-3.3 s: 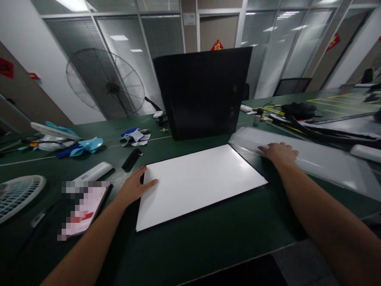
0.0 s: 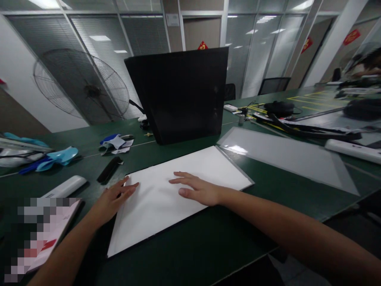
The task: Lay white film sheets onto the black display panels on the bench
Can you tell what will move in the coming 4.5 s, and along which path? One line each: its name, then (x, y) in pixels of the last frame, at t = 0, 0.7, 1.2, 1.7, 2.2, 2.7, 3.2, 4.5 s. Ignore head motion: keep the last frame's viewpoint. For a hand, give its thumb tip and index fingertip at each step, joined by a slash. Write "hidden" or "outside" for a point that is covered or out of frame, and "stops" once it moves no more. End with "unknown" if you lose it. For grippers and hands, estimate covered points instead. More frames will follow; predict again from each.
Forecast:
translucent film sheet: (183, 193) (182, 192) (174, 194) (174, 194) (174, 194) hidden hidden hidden
translucent film sheet: (289, 156) (289, 156) (289, 156) (286, 162) (204, 175) (169, 204) (171, 194) (173, 193)
translucent film sheet: hidden hidden hidden (294, 161) (294, 161) (294, 161) (294, 161) (286, 157)
right hand: (176, 194)/(169, 183) (218, 155)/(222, 156) (232, 148)/(239, 141) (237, 148)/(242, 143) (179, 197)/(185, 180) (184, 197)/(182, 177) (184, 209)/(183, 182) (232, 150)/(242, 147)

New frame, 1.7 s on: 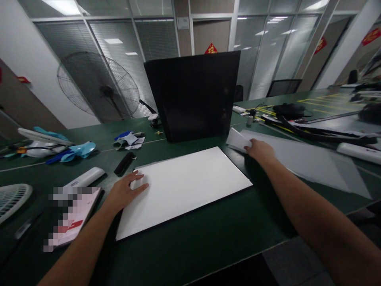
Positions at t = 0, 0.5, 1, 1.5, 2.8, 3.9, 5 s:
translucent film sheet: (295, 161) (217, 168) (184, 193) (183, 186) (184, 187) hidden hidden
translucent film sheet: (313, 159) (313, 159) (313, 159) (313, 159) (295, 158) (185, 189) (173, 188)
right hand: (246, 147)/(251, 143) (193, 188)/(196, 175) (197, 189)/(194, 172) (197, 199)/(195, 177) (241, 149)/(251, 147) (206, 173)/(204, 168) (201, 191)/(201, 192)

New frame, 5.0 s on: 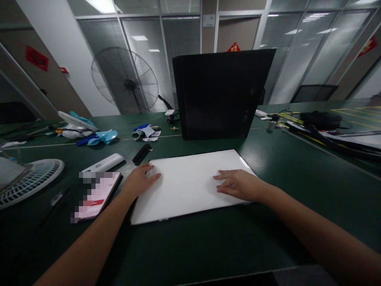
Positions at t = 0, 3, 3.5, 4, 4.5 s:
black display panel: (196, 185) (224, 180) (226, 179) (262, 178) (294, 177)
translucent film sheet: (196, 184) (180, 189) (200, 186) (255, 165) (277, 156)
left hand: (159, 174)/(154, 168) (163, 176)/(171, 171) (168, 182)/(178, 176) (173, 182)/(177, 166) (167, 176)/(168, 167)
right hand: (219, 191)/(218, 193) (285, 160)/(281, 155) (230, 196)/(216, 189) unknown

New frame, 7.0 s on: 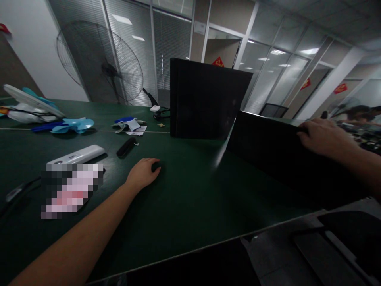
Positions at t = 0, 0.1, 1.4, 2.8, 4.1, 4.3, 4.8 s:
black display panel: (283, 159) (283, 159) (203, 199) (197, 172) stops
opaque white film sheet: hidden hidden (267, 165) (195, 171) stops
left hand: (160, 168)/(160, 161) (160, 168)/(160, 162) (156, 156)/(160, 157) (145, 154)/(139, 152) (149, 168)/(146, 159) stops
right hand: (298, 132)/(301, 129) (297, 131)/(303, 128) (224, 225)/(210, 207) (207, 191)/(191, 189) (234, 144)/(231, 142) (247, 147)/(250, 144) (239, 153)/(248, 152)

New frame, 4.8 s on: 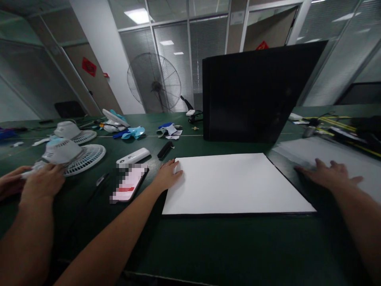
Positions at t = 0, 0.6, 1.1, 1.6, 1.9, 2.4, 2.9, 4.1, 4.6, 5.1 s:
translucent film sheet: (339, 163) (346, 177) (309, 186) (233, 181) (233, 183) (228, 184) stops
translucent film sheet: hidden hidden (363, 167) (363, 167) (363, 167) (363, 167) hidden (354, 187) (344, 180) (315, 186)
right hand: (299, 163)/(318, 162) (302, 165)/(308, 161) (274, 165)/(271, 159) (228, 210)/(216, 193) (232, 209)/(218, 193) (293, 161)/(305, 157) unknown

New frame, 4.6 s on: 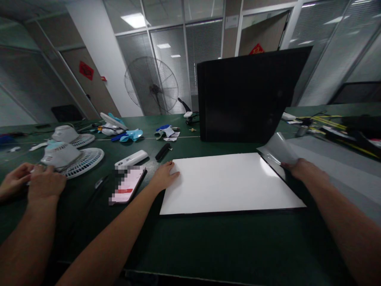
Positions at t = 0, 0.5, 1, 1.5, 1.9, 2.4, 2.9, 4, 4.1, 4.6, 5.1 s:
translucent film sheet: (327, 175) (300, 181) (252, 181) (223, 183) (221, 184) (221, 184) (221, 184) hidden hidden hidden hidden
translucent film sheet: (345, 160) (345, 160) (345, 160) (345, 160) (345, 160) (367, 184) (360, 186) (225, 181) (225, 181) (225, 182) (224, 178)
left hand: (178, 173)/(177, 165) (178, 172)/(177, 165) (178, 166)/(179, 168) (177, 170)/(176, 163) (174, 169)/(177, 165) (181, 172)/(177, 167) (181, 172)/(177, 167) (176, 170)/(176, 164) (177, 170)/(176, 162) (176, 171)/(179, 163) (172, 166)/(167, 170)
right hand: (282, 162)/(296, 164) (267, 160)/(275, 160) (220, 190)/(223, 178) (220, 194)/(216, 178) (301, 161)/(326, 163) (290, 162)/(308, 164) (296, 160)/(303, 164) (227, 223)/(213, 196) (226, 222)/(211, 197) (224, 214)/(218, 209) (228, 216)/(217, 205)

